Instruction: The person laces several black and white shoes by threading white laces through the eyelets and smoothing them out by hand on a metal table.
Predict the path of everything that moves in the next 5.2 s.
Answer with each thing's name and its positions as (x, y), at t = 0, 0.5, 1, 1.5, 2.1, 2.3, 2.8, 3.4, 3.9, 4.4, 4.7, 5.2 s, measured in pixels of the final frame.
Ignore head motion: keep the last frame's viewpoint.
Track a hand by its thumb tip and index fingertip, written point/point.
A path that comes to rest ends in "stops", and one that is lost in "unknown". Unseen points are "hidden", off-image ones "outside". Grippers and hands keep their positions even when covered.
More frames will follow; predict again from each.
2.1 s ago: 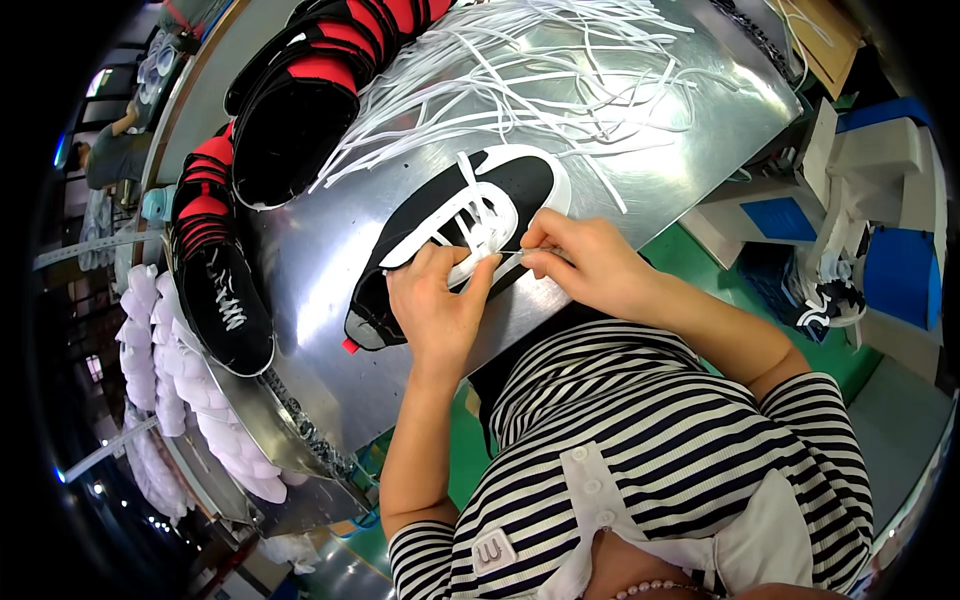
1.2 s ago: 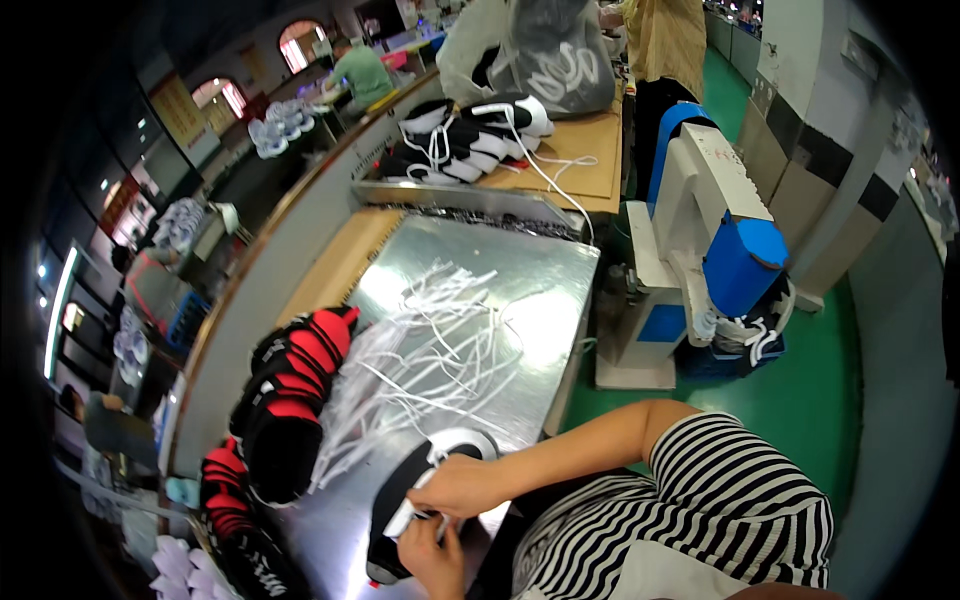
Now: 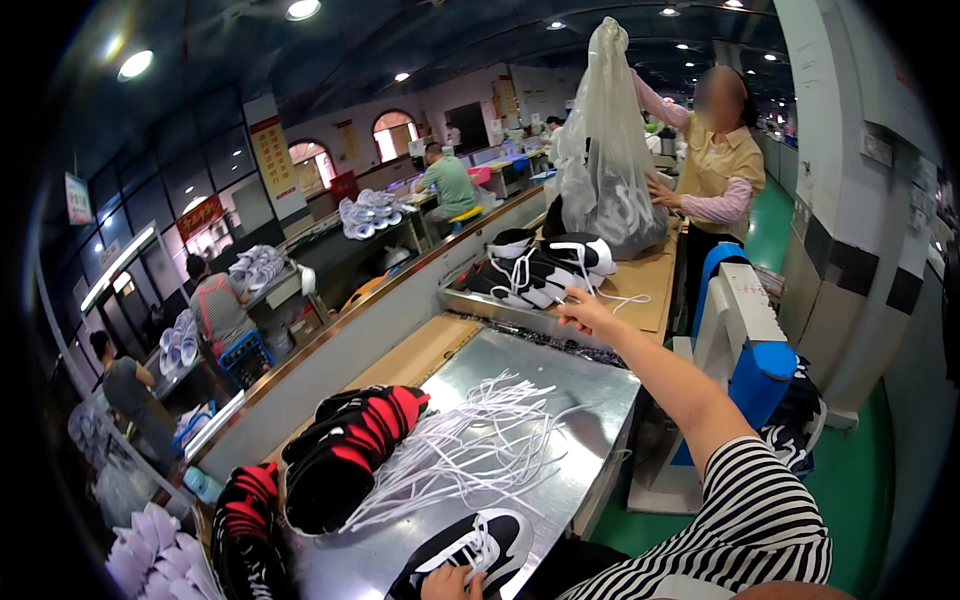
black and white shoe upper: (462, 558) (474, 545) (479, 544) (473, 556) (457, 549) (459, 556) (462, 552) (483, 549) (477, 554) stops
white shoelace: (477, 546) (480, 540) (483, 540) (483, 550) (482, 553) (483, 559) (489, 557) (498, 503) (498, 540) (499, 555) (496, 554) (496, 574)
small metal lacing tool: hidden hidden hidden (488, 508) (489, 535) (490, 544) (492, 545) (513, 376) (505, 506) (482, 529) (498, 534) hidden
left hand: (479, 577)/(471, 573) (483, 573)/(469, 568) (484, 572)/(469, 566) (482, 575)/(472, 572) (492, 572)/(486, 567) (495, 575)/(490, 567) (500, 570)/(494, 565) (504, 572)/(496, 567) (491, 567)/(475, 551) (485, 557)/(452, 547) (485, 560)/(455, 550) (480, 557)/(465, 545)
right hand: (559, 309)/(565, 292) (543, 373)/(540, 372) (511, 443)/(505, 443) (487, 522)/(478, 519) (489, 550)/(481, 543) (494, 553)/(487, 545) (500, 559)/(489, 553) (496, 388)/(489, 382) (492, 523)/(488, 520) (476, 542)/(477, 539) (495, 541)/(498, 535) (495, 555)/(486, 546)

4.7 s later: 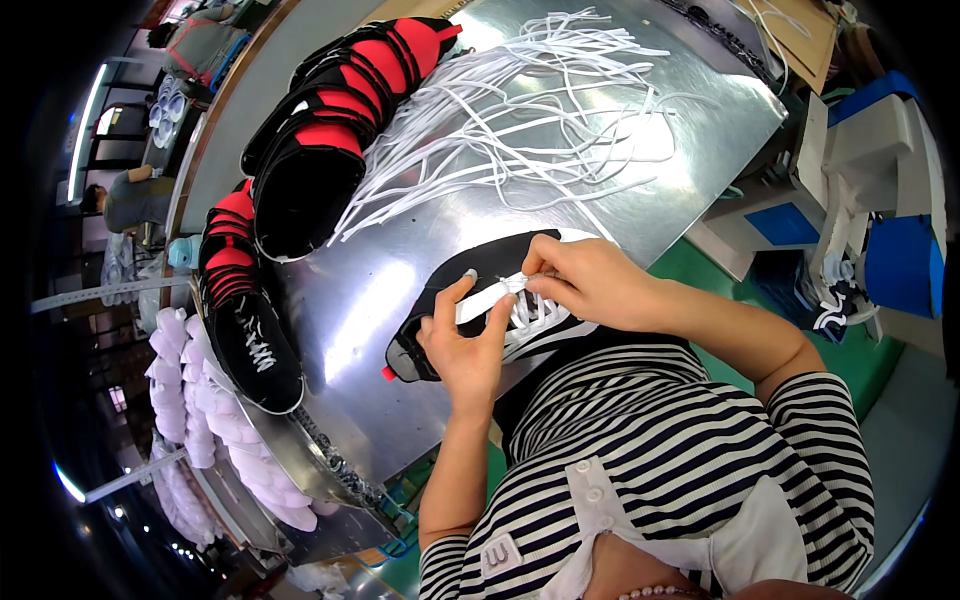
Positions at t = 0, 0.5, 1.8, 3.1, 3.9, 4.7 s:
black and white shoe upper: (498, 303) (497, 302) (501, 297) (480, 290) (481, 291) (491, 314)
white shoelace: (528, 306) (523, 331) (517, 311) (495, 274) (492, 272) (518, 298)
small metal lacing tool: (537, 273) hidden (511, 313) (528, 283) (514, 291) hidden
left hand: (510, 303)/(471, 280) (504, 303)/(485, 278) (505, 304)/(473, 273) (510, 315)/(486, 307) (510, 318)/(498, 300) (495, 327)/(513, 319)
right hand: (531, 284)/(537, 272) (526, 299)/(515, 281) (523, 302)/(520, 299) (499, 294)/(501, 286) (511, 306)/(519, 294) (524, 239)/(519, 225)

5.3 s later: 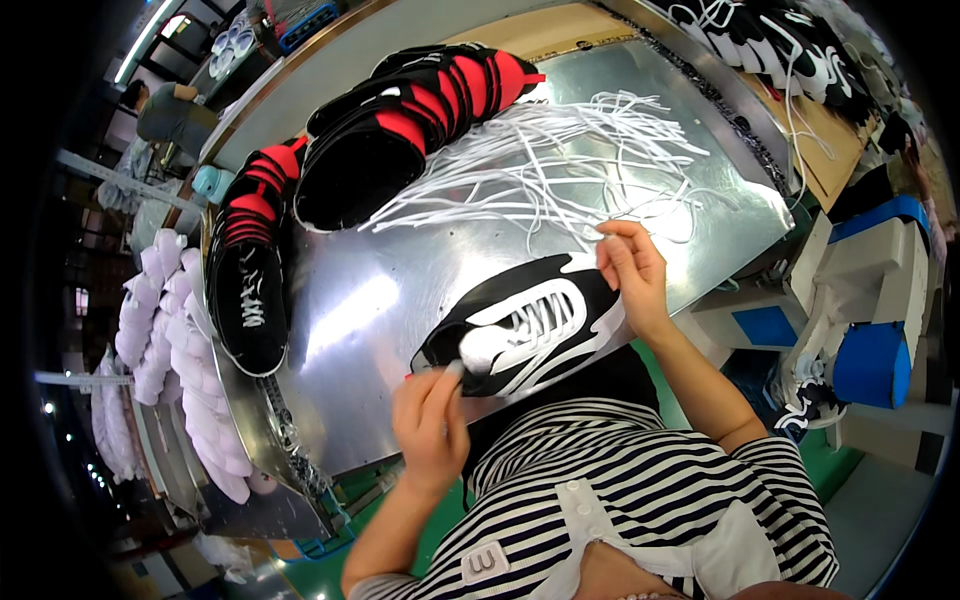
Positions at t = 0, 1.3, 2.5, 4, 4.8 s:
black and white shoe upper: (518, 325) (246, 276) (239, 271) stops
white shoelace: (540, 318) (251, 276) (237, 274) stops
black and white shoe upper: (360, 174) (360, 174) (387, 361) (454, 353) (454, 329)
white shoelace: hidden hidden (387, 158) (502, 337) (515, 329)
small metal lacing tool: hidden hidden (437, 140) (509, 301) (528, 321)
left hand: (451, 392)/(456, 372) (294, 227)/(268, 217) (492, 356)/(481, 329) (440, 323)/(457, 348) (480, 313)/(500, 312)
right hand: (604, 244)/(592, 233) (476, 221)/(470, 206) (413, 174)/(425, 169) (486, 307)/(484, 308) (509, 330)/(512, 334)

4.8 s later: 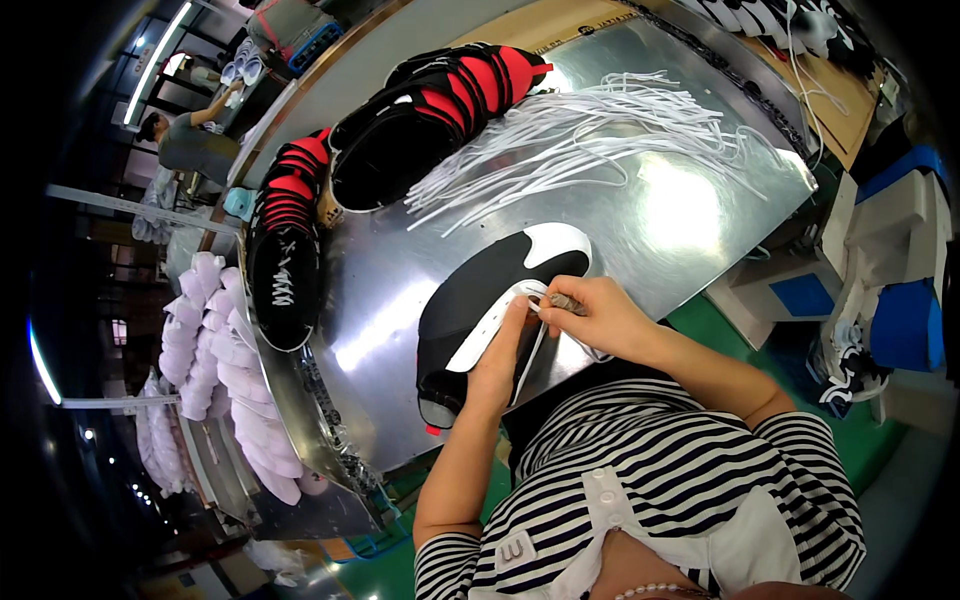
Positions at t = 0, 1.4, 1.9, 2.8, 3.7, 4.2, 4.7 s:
black and white shoe upper: (492, 315) (482, 340) (479, 308) (415, 269) (454, 274) (447, 250) (390, 229)
white shoelace: (552, 312) (567, 344) (566, 333) (546, 293) (512, 214) (584, 277) (527, 298)
small metal lacing tool: (564, 303) (604, 239) (575, 231) (686, 362) hidden hidden hidden
left hand: (517, 299)/(537, 297) (514, 328)/(526, 318) (488, 315)/(490, 307) (429, 306)/(413, 289) (504, 316)/(510, 299) (480, 287)/(482, 270) (449, 277)/(445, 259)
right hand: (546, 313)/(550, 317) (584, 272)/(584, 243) (544, 249)/(557, 229) (675, 373)/(679, 368) (537, 248)/(509, 232) (623, 355)/(619, 321) (617, 312)/(594, 284)

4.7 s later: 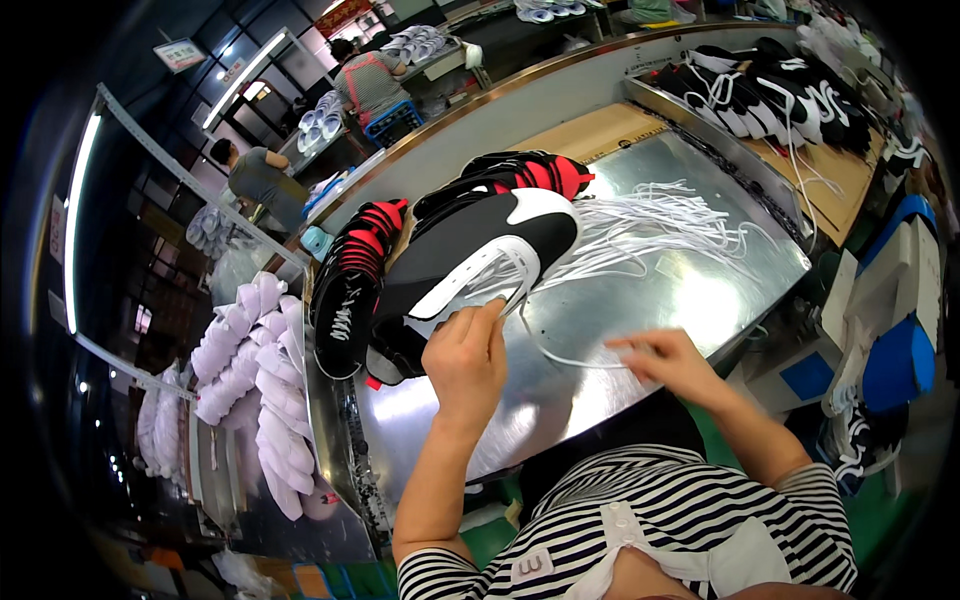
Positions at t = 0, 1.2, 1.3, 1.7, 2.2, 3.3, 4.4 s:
black and white shoe upper: (468, 273) (467, 330) (512, 354) (525, 363) (523, 362) (543, 369) (528, 371)
white shoelace: (552, 351) (520, 280) (530, 295) (567, 350) (563, 352) (561, 347) (579, 401)
small metal lacing tool: hidden hidden hidden (590, 324) (569, 317) (577, 367) (612, 329)
left hand: (497, 322)/(497, 306) (520, 320)/(519, 303) (545, 357)/(542, 343) (538, 382)/(536, 368) (553, 362)/(542, 365) (559, 382)/(563, 369) (545, 388)/(547, 392)
right hand: (620, 364)/(605, 345) (677, 342)/(673, 339) (651, 339)/(641, 327) (569, 335)/(566, 331) (554, 319)/(557, 307) (586, 381)/(588, 363) (587, 348)/(598, 331)

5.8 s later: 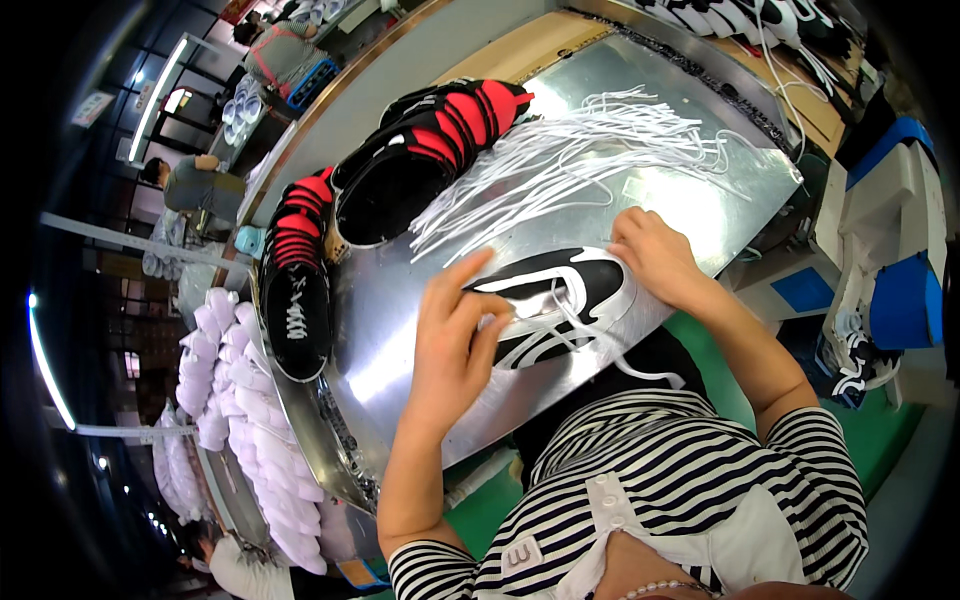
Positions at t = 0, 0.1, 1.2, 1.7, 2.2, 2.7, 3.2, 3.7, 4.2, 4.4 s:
black and white shoe upper: (543, 303) (543, 300) (531, 326) (530, 326) (528, 329) (533, 333) (531, 338) (530, 325) stops
white shoelace: (578, 322) (564, 312) (578, 342) (578, 341) (586, 340) (590, 346) (580, 338) (444, 333) (568, 323) (560, 327)
small metal lacing tool: (640, 236) (644, 234) (572, 305) (576, 308) (577, 313) hidden hidden hidden hidden hidden
left hand: (508, 331)/(505, 324) (507, 305)/(509, 301) (546, 310)/(550, 319) (546, 316)/(552, 325) (543, 316)/(551, 335) (559, 326)/(567, 338) (550, 330)/(546, 320) (299, 426)/(286, 392) (547, 356)/(539, 346) (545, 355)/(533, 344)
right hand: (611, 249)/(622, 238) (617, 243)/(624, 236) (557, 318)/(561, 288) (560, 319)/(567, 297) (575, 315)/(580, 303) (562, 316)/(565, 296) (563, 284)/(558, 274) (558, 277)/(560, 259) (573, 282)/(571, 265) (581, 352)/(581, 338)

